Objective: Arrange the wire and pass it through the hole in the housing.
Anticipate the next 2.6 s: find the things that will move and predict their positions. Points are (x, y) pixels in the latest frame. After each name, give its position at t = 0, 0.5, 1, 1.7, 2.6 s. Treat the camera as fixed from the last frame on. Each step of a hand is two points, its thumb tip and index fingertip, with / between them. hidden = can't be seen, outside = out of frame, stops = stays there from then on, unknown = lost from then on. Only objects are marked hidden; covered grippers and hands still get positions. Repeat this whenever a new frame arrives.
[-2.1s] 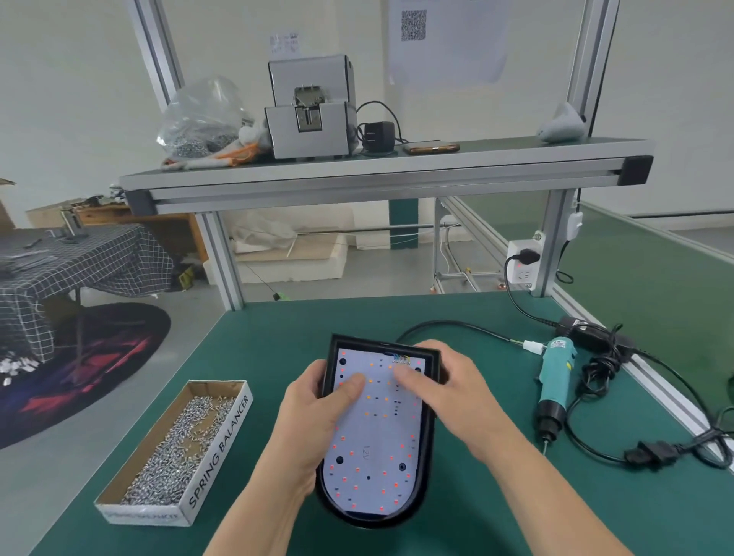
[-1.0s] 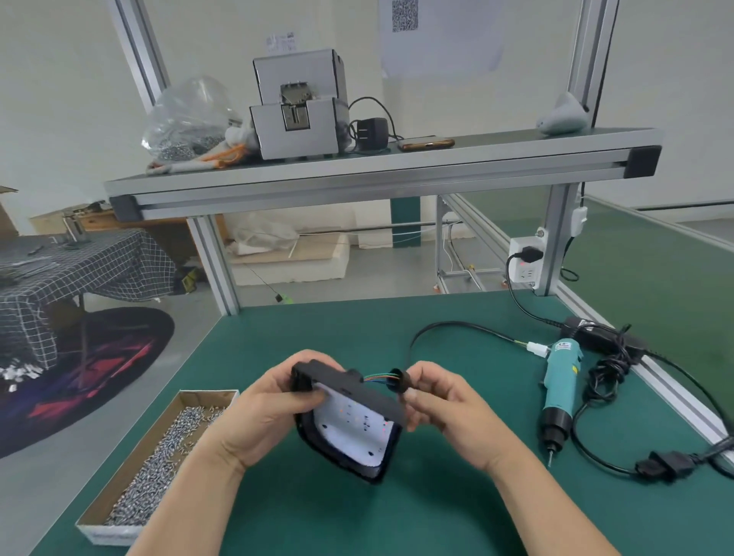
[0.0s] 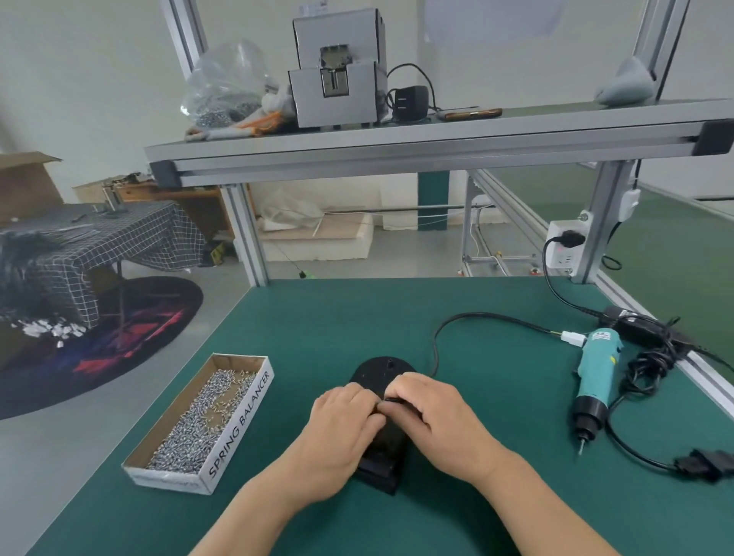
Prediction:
black lamp housing with LED panel and cable: (381, 424) (381, 411) (373, 388) (386, 409) (401, 418)
left hand: (377, 405)/(372, 421) (379, 409)/(385, 401) (384, 377)/(385, 363) (378, 331)/(384, 321) (409, 366)/(390, 335)
right hand: (380, 397)/(392, 408) (400, 371)/(401, 379) (386, 361)/(391, 367) (415, 342)/(413, 363) (412, 365)/(400, 354)

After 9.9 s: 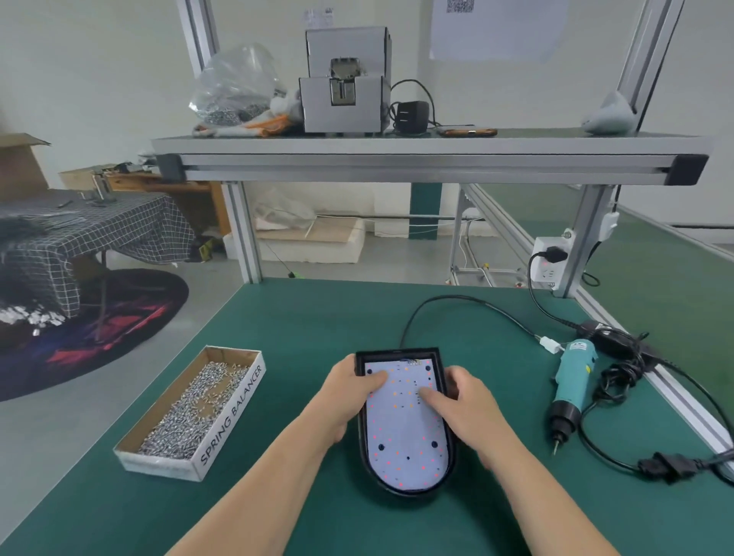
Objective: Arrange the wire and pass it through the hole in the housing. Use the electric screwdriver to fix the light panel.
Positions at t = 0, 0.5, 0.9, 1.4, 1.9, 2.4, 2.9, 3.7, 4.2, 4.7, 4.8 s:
teal electric screwdriver: (571, 386) (571, 386) (571, 386) (571, 386) (571, 386) (567, 384) (569, 346) (492, 295) (491, 295) (497, 300) (504, 296)
few small silver screws: hidden hidden hidden (233, 367) (402, 386) (402, 395) (402, 393) (402, 392) (399, 393) hidden hidden
left hand: (384, 376)/(388, 368) (204, 367)/(214, 368) (220, 389)/(227, 393) (241, 350)/(246, 347) (417, 372)/(423, 371) (416, 379)/(419, 380) (405, 374)/(416, 382) (406, 376)/(420, 382) (405, 376)/(414, 381) (404, 371)/(414, 379) (400, 379)/(397, 378)
right hand: (420, 392)/(430, 392) (422, 401)/(440, 409) (422, 400)/(442, 408) (421, 399)/(439, 407) (421, 395)/(439, 405) (550, 382)/(599, 379) (549, 332)/(554, 330) (462, 282)/(472, 284) (459, 284)/(471, 286) (471, 283)/(485, 295) (476, 281)/(488, 292)

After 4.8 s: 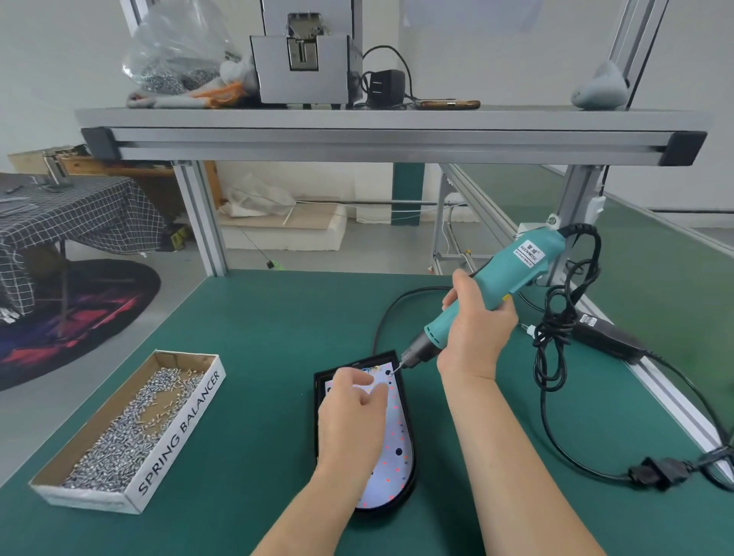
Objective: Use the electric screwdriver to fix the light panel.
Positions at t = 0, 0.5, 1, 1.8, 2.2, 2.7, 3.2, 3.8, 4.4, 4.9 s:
teal electric screwdriver: (487, 292) (452, 294) (452, 297) (451, 299) (486, 289) (520, 355) (526, 375) (518, 368) (515, 369) (468, 360)
few small silver screws: hidden hidden hidden hidden hidden (348, 414) (355, 423) (363, 429) (373, 424) hidden
left hand: (373, 384)/(371, 382) (392, 396)/(384, 401) (392, 398)/(383, 403) (394, 396)/(384, 403) (389, 400)/(383, 403) (343, 423)/(358, 406) (360, 403)/(356, 430) (362, 443)/(370, 430) (368, 426)/(374, 416) (363, 426)/(315, 432)
right hand: (457, 274)/(470, 287) (420, 285)/(434, 305) (422, 287)/(432, 306) (417, 290)/(428, 311) (447, 269)/(458, 286) (507, 315)/(504, 334) (508, 330)/(509, 346) (496, 325)/(497, 343) (504, 329)/(506, 343) (431, 331)/(442, 350)

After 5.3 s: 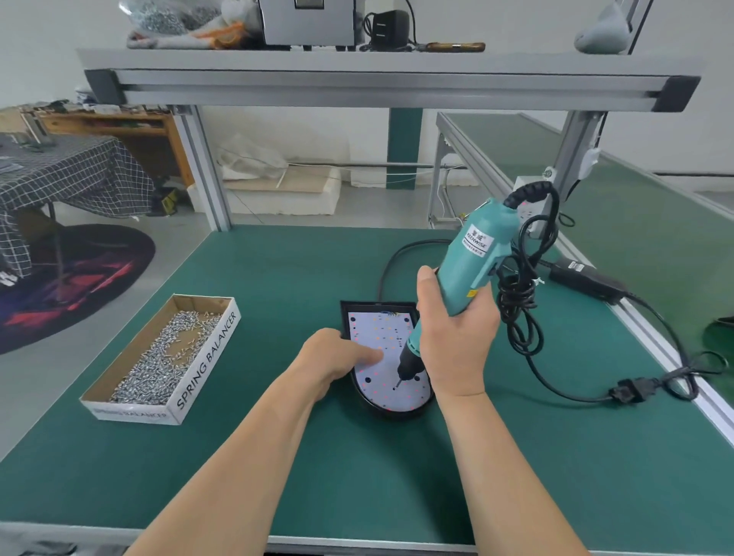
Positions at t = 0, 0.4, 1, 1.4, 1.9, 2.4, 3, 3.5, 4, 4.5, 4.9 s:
black lamp housing with LED panel and cable: (387, 358) (385, 358) (386, 358) (378, 354) (378, 354) (378, 354) (378, 354) (378, 354) (378, 354) (378, 359) (400, 367)
teal electric screwdriver: (459, 283) (446, 283) (458, 281) (489, 290) (489, 282) (502, 273) (513, 259) (511, 261) (503, 267) (514, 246) (490, 221)
few small silver screws: hidden hidden hidden hidden hidden (364, 347) (368, 330) (374, 321) (372, 307) hidden hidden
left hand: (382, 356)/(362, 351) (382, 358)/(368, 353) (381, 356)/(360, 357) (297, 353)/(303, 327) (322, 315)/(335, 342) (349, 330)/(347, 338) (368, 333)/(372, 340) (371, 322)/(375, 322) (365, 315)/(371, 308) (352, 340)/(313, 334) (382, 342)/(366, 344)
right hand: (426, 269)/(438, 292) (413, 272)/(429, 299) (422, 265)/(427, 279) (477, 259)/(484, 274) (479, 253)/(480, 267) (485, 242)/(490, 257) (492, 232)/(497, 247) (496, 233)/(499, 248) (497, 237)/(500, 250) (498, 220)/(504, 235) (461, 202)/(468, 214)

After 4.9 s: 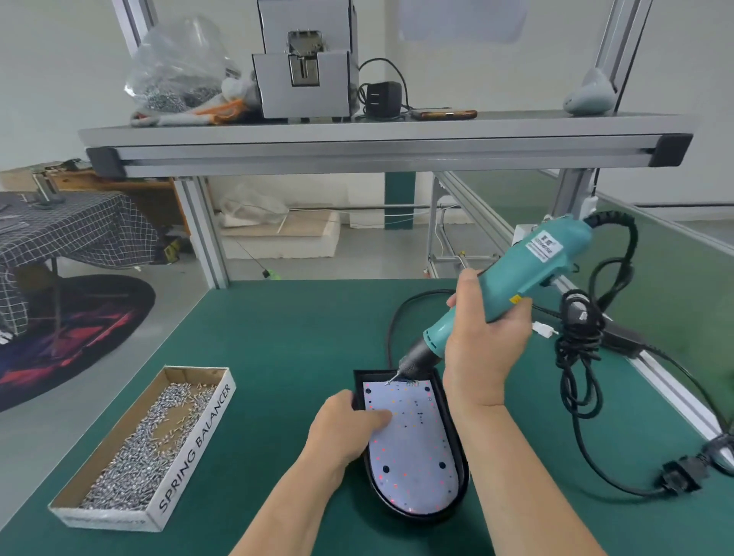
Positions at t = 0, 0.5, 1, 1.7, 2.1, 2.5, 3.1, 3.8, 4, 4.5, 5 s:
black lamp housing with LED panel and cable: (411, 444) (407, 443) (404, 446) (403, 446) (401, 447) (405, 438) (405, 433) (404, 419) (404, 419) (403, 409) (403, 407)
teal electric screwdriver: (499, 291) (437, 288) (409, 291) (388, 295) (396, 299) (473, 285) (566, 377) (536, 389) stops
left hand: (389, 416)/(372, 416) (389, 414)/(382, 409) (388, 414)/(381, 409) (390, 413)/(379, 411) (387, 413)/(374, 413) (389, 413)/(379, 407) (384, 413)/(378, 407) (362, 389)/(350, 415) (363, 388)/(353, 414) (361, 383)/(350, 412) (360, 386)/(345, 413)
right hand: (467, 272)/(475, 284) (413, 281)/(423, 291) (389, 286)/(403, 300) (366, 293)/(383, 307) (372, 295)/(391, 311) (445, 267)/(452, 278) (546, 352)/(575, 362) (516, 344)/(528, 333) (515, 329)/(517, 309) (511, 332)/(508, 322) (452, 384)/(435, 383)

